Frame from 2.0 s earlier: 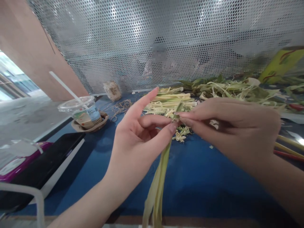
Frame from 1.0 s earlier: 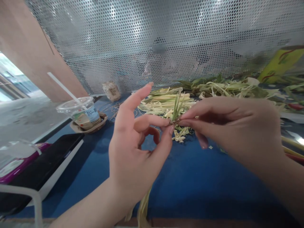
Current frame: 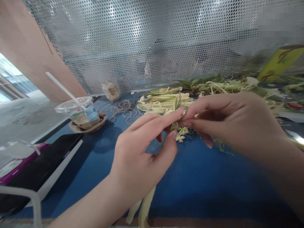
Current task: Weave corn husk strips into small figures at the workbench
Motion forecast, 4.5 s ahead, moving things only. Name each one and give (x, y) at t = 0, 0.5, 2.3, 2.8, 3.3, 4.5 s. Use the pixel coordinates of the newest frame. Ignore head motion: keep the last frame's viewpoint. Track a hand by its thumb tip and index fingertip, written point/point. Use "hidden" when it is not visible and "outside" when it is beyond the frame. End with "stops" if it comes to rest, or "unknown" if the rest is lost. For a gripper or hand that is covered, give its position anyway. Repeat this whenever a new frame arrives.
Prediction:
tied bunch of green corn husk strips: (174, 127) (163, 147) (182, 147) (182, 160) (189, 161) (192, 157)
left hand: (171, 135)/(189, 113) (170, 134)/(190, 112) (170, 134)/(188, 125) (172, 133)/(181, 131) (167, 133)/(181, 131) (176, 136)/(179, 133)

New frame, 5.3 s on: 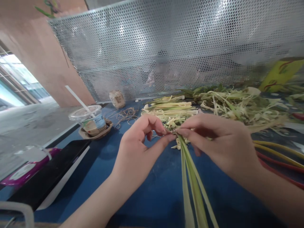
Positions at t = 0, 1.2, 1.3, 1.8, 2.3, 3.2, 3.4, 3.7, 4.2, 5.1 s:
tied bunch of green corn husk strips: (189, 163) (183, 168) (182, 166) (183, 168) (179, 159) (180, 161) (180, 163) (179, 161) (185, 161) (185, 161)
left hand: (170, 135)/(162, 132) (169, 126)/(159, 109) (169, 126)/(157, 108) (173, 129)/(155, 109) (168, 124)/(154, 113) (172, 127)/(158, 121) (169, 126)/(154, 121) (170, 126)/(159, 119) (172, 125)/(158, 119) (173, 128)/(161, 119)
right hand: (180, 132)/(180, 136) (174, 127)/(174, 132) (174, 126)/(175, 132) (174, 126)/(171, 130) (173, 125)/(171, 130) (176, 125)/(173, 128) (175, 125)/(173, 130) (174, 126)/(173, 129) (176, 124)/(177, 127) (175, 125)/(180, 129)

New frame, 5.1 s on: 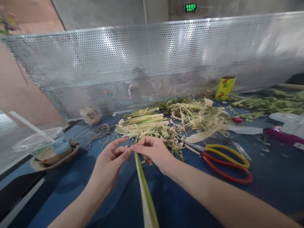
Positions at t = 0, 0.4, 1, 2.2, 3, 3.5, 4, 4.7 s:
tied bunch of green corn husk strips: (143, 181) (142, 179) (140, 179) (142, 206) (139, 192) (139, 188) (130, 185) (131, 190)
left hand: (133, 148)/(126, 139) (133, 149)/(126, 139) (127, 150)/(117, 141) (135, 181)/(105, 126) (132, 165)/(103, 125) (133, 159)/(131, 158) (125, 153)/(123, 153) (123, 164)/(128, 165)
right hand: (130, 147)/(139, 149) (133, 144)/(137, 148) (133, 149)/(139, 150) (131, 186)/(139, 179) (130, 160)/(139, 164) (131, 151)/(140, 156) (129, 154)/(131, 150) (128, 159)/(132, 160)

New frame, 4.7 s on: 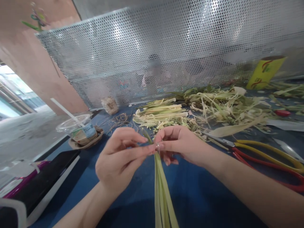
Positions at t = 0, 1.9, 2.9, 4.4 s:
tied bunch of green corn husk strips: (160, 175) (164, 176) (166, 173) (148, 170)
right hand: (155, 145)/(158, 147) (153, 143)/(149, 138) (158, 134)/(155, 137) (154, 140)/(153, 145)

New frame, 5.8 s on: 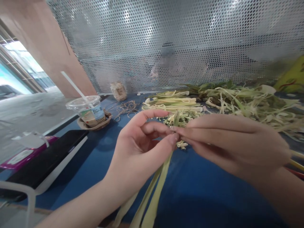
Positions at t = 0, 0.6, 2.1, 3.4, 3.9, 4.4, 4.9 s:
tied bunch of green corn husk strips: (164, 168) (155, 183) (166, 150) (158, 153) (156, 150) (162, 171) (161, 167)
left hand: (176, 133)/(169, 115) (175, 134)/(163, 110) (174, 144)/(186, 121) (165, 140)/(191, 121) (169, 141)/(192, 121) (173, 136)/(179, 137) (169, 134)/(174, 136)
right hand: (187, 137)/(175, 145) (188, 132)/(179, 132) (196, 124)/(189, 129) (185, 133)/(186, 140) (182, 131)/(186, 144) (177, 131)/(180, 144) (173, 135)/(177, 138)

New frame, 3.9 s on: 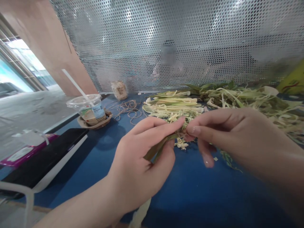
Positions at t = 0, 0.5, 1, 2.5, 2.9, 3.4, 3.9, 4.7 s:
tied bunch of green corn husk strips: (157, 149) (162, 171) (161, 167) (153, 166) (153, 170) (157, 147) (160, 149) (161, 152)
left hand: (170, 141)/(194, 121) (174, 136)/(180, 137) (170, 133)/(175, 136) (178, 137)/(181, 126) (175, 136)/(172, 106) (167, 141)/(169, 107) (170, 136)/(172, 110) (168, 146)/(185, 122)
right hand: (184, 132)/(187, 145) (178, 131)/(181, 144) (174, 135)/(177, 138) (184, 131)/(179, 134) (184, 132)/(184, 132) (185, 131)/(185, 132) (187, 130)/(183, 134) (195, 130)/(181, 134)

